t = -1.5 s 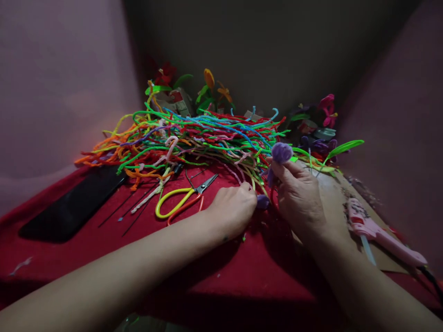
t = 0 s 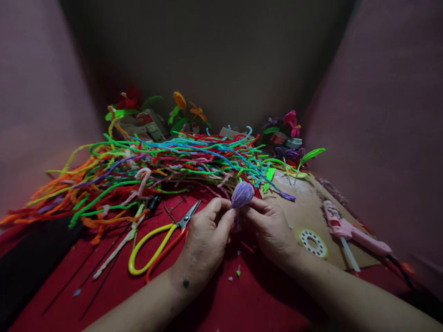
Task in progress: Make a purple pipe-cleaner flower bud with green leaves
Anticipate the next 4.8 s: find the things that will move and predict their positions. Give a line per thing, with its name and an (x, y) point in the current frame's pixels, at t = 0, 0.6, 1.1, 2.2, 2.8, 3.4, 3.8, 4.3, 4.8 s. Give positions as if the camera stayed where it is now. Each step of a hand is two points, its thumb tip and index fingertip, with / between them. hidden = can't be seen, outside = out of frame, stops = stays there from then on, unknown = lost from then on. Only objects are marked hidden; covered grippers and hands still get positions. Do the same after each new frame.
purple pipe-cleaner flower bud: (242, 196) (239, 200) (237, 202) (240, 200) (236, 203) (251, 190) (247, 180) (231, 205) (232, 205)
left hand: (237, 211)/(238, 214) (235, 212)/(241, 214) (231, 217)/(236, 224) (227, 215)/(235, 217) (233, 217)/(228, 213) (206, 193)/(208, 190) (181, 187)/(183, 187) unknown
right hand: (241, 209)/(234, 204) (241, 211)/(229, 206) (235, 218)/(226, 207) (237, 217)/(228, 204) (233, 218)/(224, 209) (246, 202)/(242, 200) (240, 199)/(238, 194) (229, 219)/(222, 217) (229, 221)/(223, 219)

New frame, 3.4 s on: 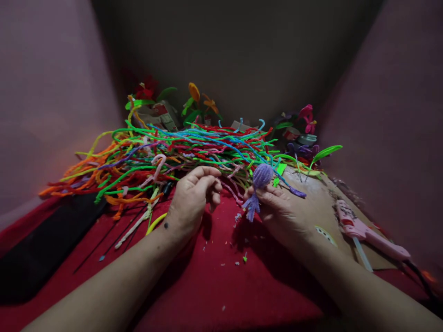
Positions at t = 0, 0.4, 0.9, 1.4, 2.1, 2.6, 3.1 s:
purple pipe-cleaner flower bud: (261, 180) (260, 168) (241, 193) stops
left hand: (216, 179)/(219, 177) (193, 173)/(195, 173) unknown
right hand: (256, 191)/(252, 189) (251, 185)/(249, 181) (238, 206)/(231, 204) stops

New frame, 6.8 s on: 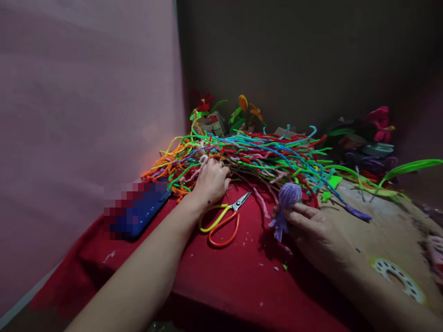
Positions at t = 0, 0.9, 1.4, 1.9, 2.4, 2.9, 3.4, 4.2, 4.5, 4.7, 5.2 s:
purple pipe-cleaner flower bud: (288, 197) (288, 198) (288, 197) (288, 199) (287, 198) (298, 188) (300, 187) (302, 188) (304, 189) (305, 189) (307, 187)
left hand: (228, 180)/(228, 179) (212, 197)/(215, 200) (231, 190)/(226, 190) unknown
right hand: (284, 212)/(278, 207) (283, 211)/(277, 205) (283, 211)/(278, 206) (282, 213)/(278, 207) (281, 213)/(279, 208) (293, 198)/(288, 196) (294, 198)/(286, 195) (292, 199)/(286, 193) (292, 199)/(287, 193) (293, 199)/(286, 193) (295, 198)/(292, 193)

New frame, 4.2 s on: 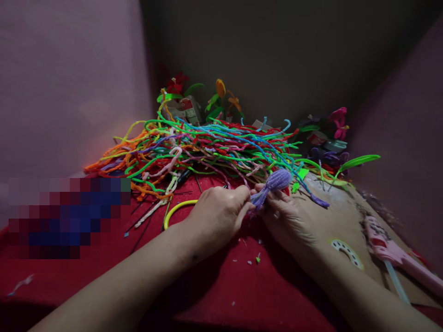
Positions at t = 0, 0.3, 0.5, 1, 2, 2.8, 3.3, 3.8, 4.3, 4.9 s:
left hand: (251, 205)/(244, 212) (253, 207)/(248, 213) (252, 205)/(247, 212) (256, 209)/(250, 209) (256, 204)/(256, 202) (256, 202)/(250, 201) (262, 205)/(250, 201) (257, 198)/(264, 192) (267, 197)/(266, 191) (267, 189)/(269, 192)
right hand: (266, 193)/(261, 187) (266, 193)/(262, 186) (267, 193)/(261, 187) (269, 191)/(266, 186) (270, 189)/(269, 185) (272, 188)/(267, 185) (272, 188)/(266, 188) (270, 191)/(266, 191) (274, 194)/(272, 195) (294, 187)/(288, 167)

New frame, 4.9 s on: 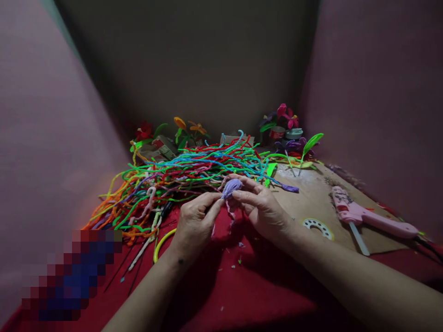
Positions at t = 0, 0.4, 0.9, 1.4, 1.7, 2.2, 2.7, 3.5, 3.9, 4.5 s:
purple pipe-cleaner flower bud: (232, 188) (233, 192) (236, 195) (240, 198) (237, 199) (236, 200) (239, 195) (234, 191) (194, 169) (227, 188)
left hand: (224, 200)/(230, 201) (225, 202)/(231, 206) (230, 209)/(236, 211) (230, 212)/(235, 213) (231, 213)/(234, 214) (229, 213)/(233, 212) (224, 214)/(230, 209) (219, 208)/(226, 207) (187, 197)/(193, 189) (214, 205)/(221, 199)
right hand: (236, 194)/(234, 176) (235, 191)/(232, 184) (229, 200)/(231, 191) (227, 202)/(232, 192) (228, 202)/(230, 193) (228, 201)/(230, 190) (244, 186)/(238, 188) (232, 206)/(233, 199) (228, 212)/(225, 194) (226, 216)/(220, 207)

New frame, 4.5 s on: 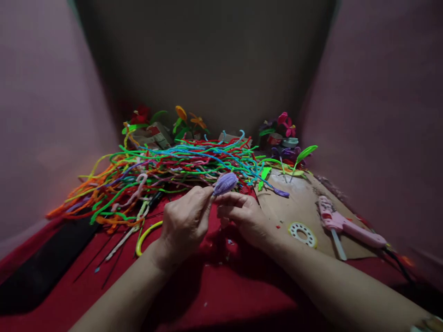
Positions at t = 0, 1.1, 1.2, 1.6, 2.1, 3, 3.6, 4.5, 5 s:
purple pipe-cleaner flower bud: (225, 184) (229, 190) (227, 189) (229, 190) (227, 188) (205, 177) (202, 180) (213, 181) (217, 182)
pile of multicolored pipe cleaners: (177, 170) (171, 171) (175, 169) (176, 163) (175, 169) (166, 170) (179, 165) (164, 171) (164, 171)
left hand: (210, 200)/(218, 195) (208, 210)/(216, 200) (207, 208)/(215, 201) (206, 211)/(216, 202) (207, 210)/(215, 201) (188, 206)/(198, 194) (185, 206)/(201, 194) (196, 207)/(205, 198) (199, 206)/(207, 196)
right hand: (220, 212)/(215, 203) (203, 184)/(191, 166) (207, 178)/(193, 161) (207, 160)/(191, 152) (199, 182)/(191, 159) (121, 206)/(119, 204) (138, 185)/(138, 184) unknown

